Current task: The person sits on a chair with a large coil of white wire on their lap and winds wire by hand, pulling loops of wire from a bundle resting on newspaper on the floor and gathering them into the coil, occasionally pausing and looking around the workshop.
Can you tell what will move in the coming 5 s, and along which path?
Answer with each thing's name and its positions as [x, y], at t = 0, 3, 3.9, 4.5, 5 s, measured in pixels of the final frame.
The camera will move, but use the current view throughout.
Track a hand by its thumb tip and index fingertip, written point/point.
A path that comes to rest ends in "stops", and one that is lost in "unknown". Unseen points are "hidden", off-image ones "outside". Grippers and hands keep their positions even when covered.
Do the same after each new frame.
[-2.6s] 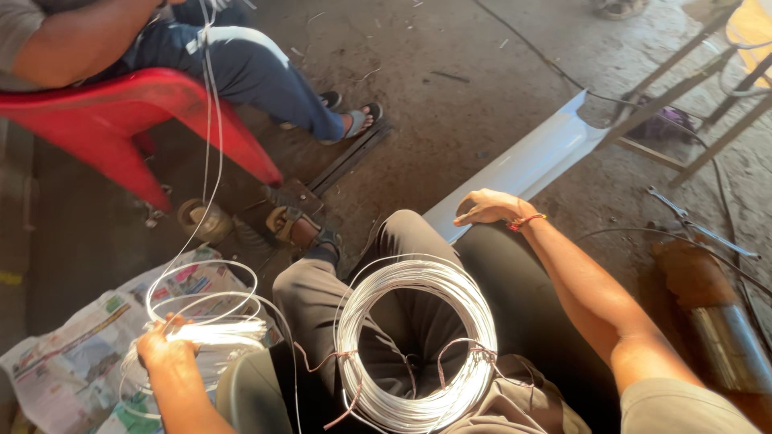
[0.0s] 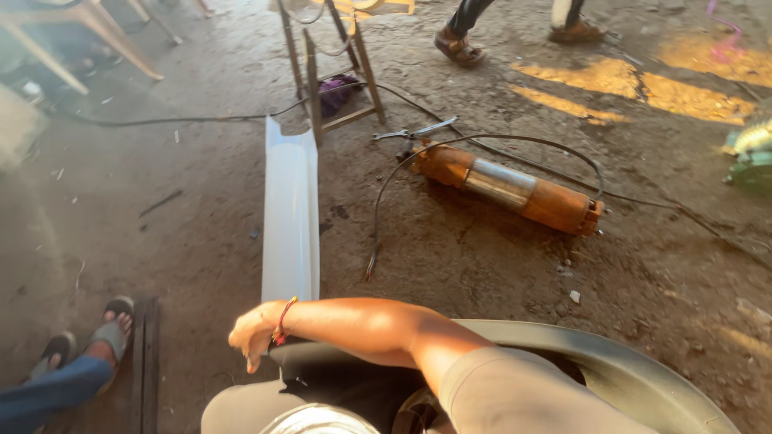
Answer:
right hand: [251, 387]/[255, 360] [258, 366]/[257, 343] [263, 347]/[262, 328] [260, 346]/[259, 331] [261, 352]/[258, 335]

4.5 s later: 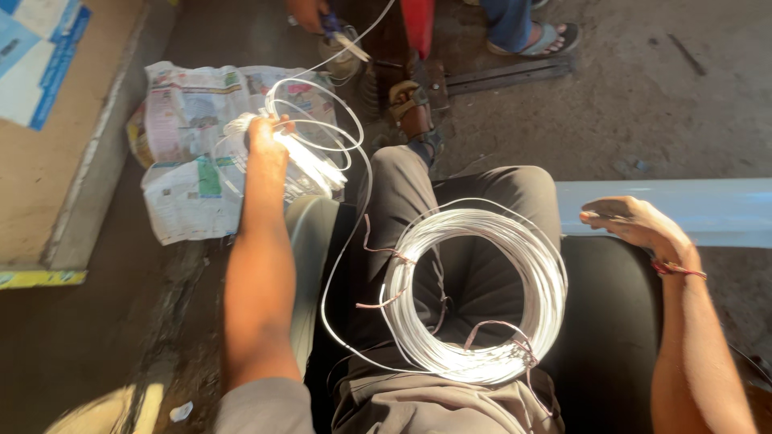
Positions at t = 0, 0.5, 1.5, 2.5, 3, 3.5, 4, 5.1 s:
right hand: [579, 218]/[584, 211] [575, 220]/[581, 210] [570, 218]/[578, 208] [564, 217]/[575, 207] [566, 216]/[574, 207] [565, 215]/[574, 207] [602, 187]/[560, 155] [551, 216]/[562, 205]

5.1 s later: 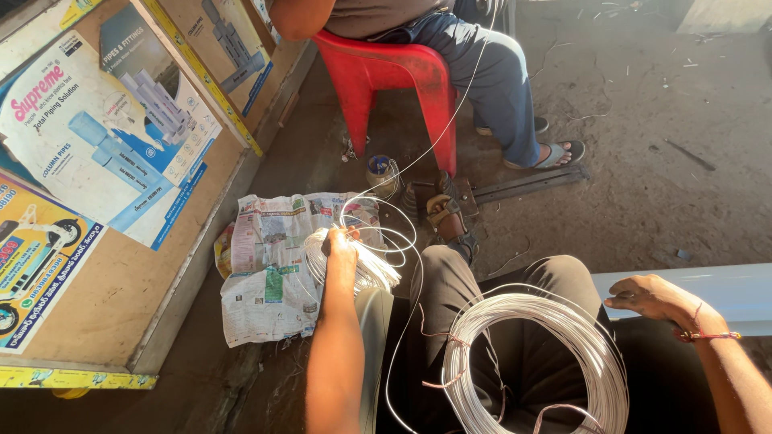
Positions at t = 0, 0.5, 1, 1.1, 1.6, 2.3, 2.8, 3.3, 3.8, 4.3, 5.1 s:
right hand: [601, 303]/[611, 293] [621, 305]/[591, 298] [623, 304]/[587, 302] [617, 305]/[588, 302] [627, 306]/[589, 302] [628, 306]/[591, 304] [603, 307]/[609, 298] [599, 313]/[598, 287] [599, 317]/[606, 307] [596, 324]/[605, 309] [591, 317]/[602, 306]

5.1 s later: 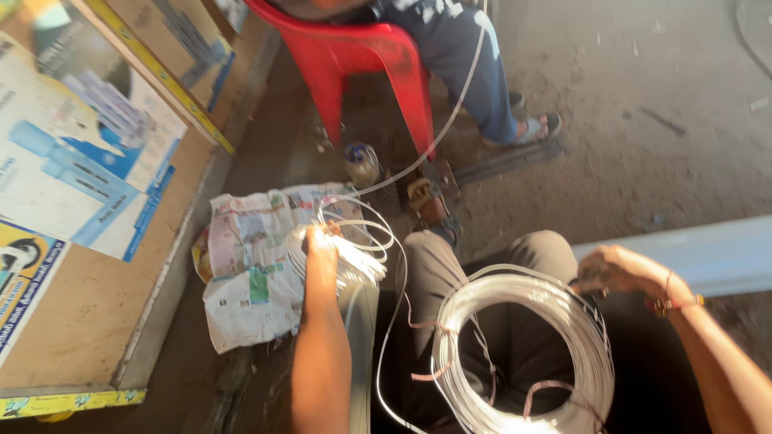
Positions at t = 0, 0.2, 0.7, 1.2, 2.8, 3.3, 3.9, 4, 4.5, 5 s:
right hand: [574, 291]/[584, 278] [567, 272]/[571, 258] [564, 286]/[569, 280] [572, 282]/[572, 265] [557, 256]/[560, 242] [539, 267]/[556, 259] [532, 267]/[552, 259] stops

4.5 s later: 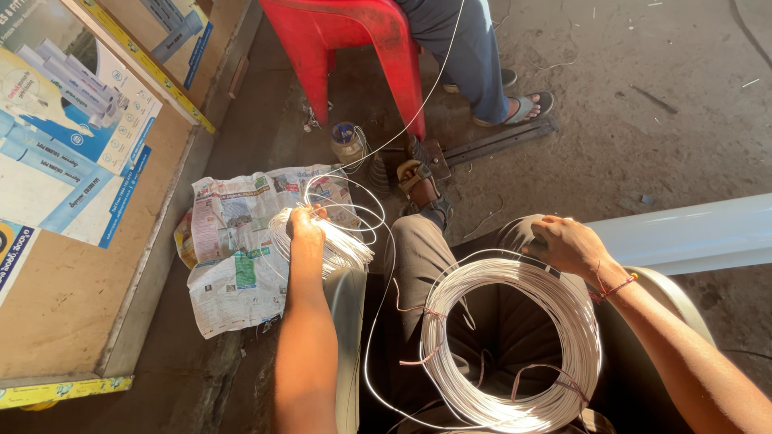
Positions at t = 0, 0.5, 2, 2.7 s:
right hand: [524, 248]/[544, 241] [524, 247]/[543, 238] [517, 253]/[536, 242] [514, 253]/[524, 241]

